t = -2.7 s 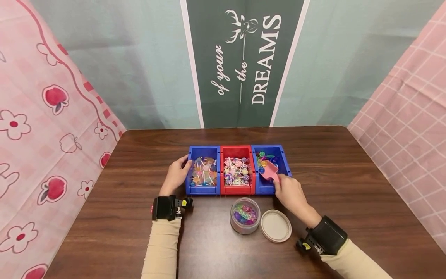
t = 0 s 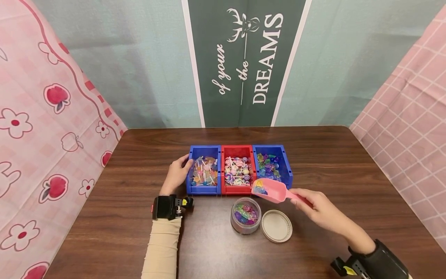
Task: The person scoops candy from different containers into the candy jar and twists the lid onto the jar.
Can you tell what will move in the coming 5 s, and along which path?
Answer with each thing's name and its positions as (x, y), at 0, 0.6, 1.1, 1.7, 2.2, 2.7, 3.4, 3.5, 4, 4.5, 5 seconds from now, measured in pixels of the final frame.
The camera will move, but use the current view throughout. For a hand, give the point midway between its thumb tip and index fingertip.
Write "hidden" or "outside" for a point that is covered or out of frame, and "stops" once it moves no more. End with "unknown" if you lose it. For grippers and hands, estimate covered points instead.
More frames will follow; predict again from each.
pink plastic scoop: (275, 191) (273, 206) (274, 208) (273, 206) (272, 205) (272, 207) (273, 203) (274, 200) (280, 186) (280, 180) (277, 178)
right hand: (295, 200) (294, 213) (294, 214) (295, 211) (293, 209) (294, 212) (293, 207) (294, 204) (297, 190) (300, 181) (293, 175)

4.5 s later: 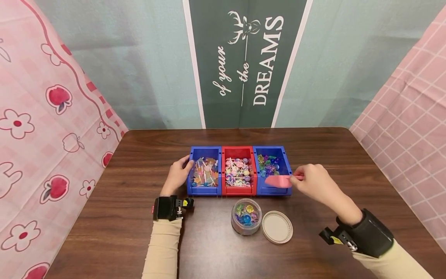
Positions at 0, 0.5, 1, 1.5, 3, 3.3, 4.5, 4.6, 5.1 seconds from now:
pink plastic scoop: (280, 181) (278, 179) (278, 179) (277, 178) (274, 178) (274, 176) (273, 173) (273, 173) (276, 176)
right hand: (300, 181) (293, 176) (288, 173) (286, 174) (291, 182) (291, 186) (286, 186) (286, 187) (289, 191)

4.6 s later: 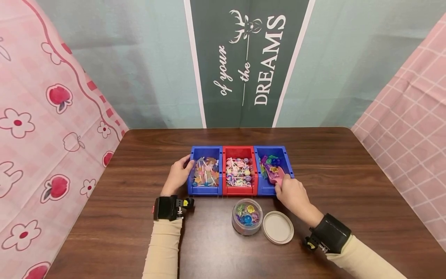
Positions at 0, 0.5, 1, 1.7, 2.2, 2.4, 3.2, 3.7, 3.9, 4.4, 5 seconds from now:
pink plastic scoop: (275, 174) (277, 176) (279, 175) (278, 172) (279, 171) (278, 172) (278, 180) (274, 204) (274, 208) stops
right hand: (287, 187) (290, 191) (292, 191) (294, 187) (294, 185) (294, 186) (299, 193) (295, 208) (296, 214) stops

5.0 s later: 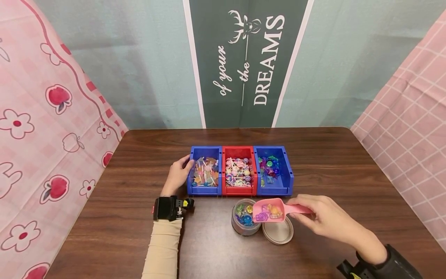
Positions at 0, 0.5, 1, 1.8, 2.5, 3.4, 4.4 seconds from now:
pink plastic scoop: (275, 210) (274, 208) (274, 208) (275, 207) (284, 187) (279, 182) (275, 180)
right hand: (296, 215) (292, 213) (294, 213) (297, 214) (302, 194) (297, 183) (287, 180)

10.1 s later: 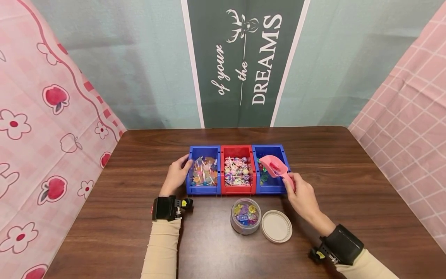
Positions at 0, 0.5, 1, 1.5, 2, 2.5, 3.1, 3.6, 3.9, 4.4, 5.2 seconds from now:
pink plastic scoop: (277, 167) (275, 175) (270, 198) (270, 207) (270, 207) (271, 205) (271, 205) (271, 206) (271, 207) (272, 205) (276, 196)
right hand: (292, 180) (294, 186) (291, 204) (291, 211) (292, 212) (291, 210) (289, 209) (289, 210) (290, 212) (292, 212) (298, 202)

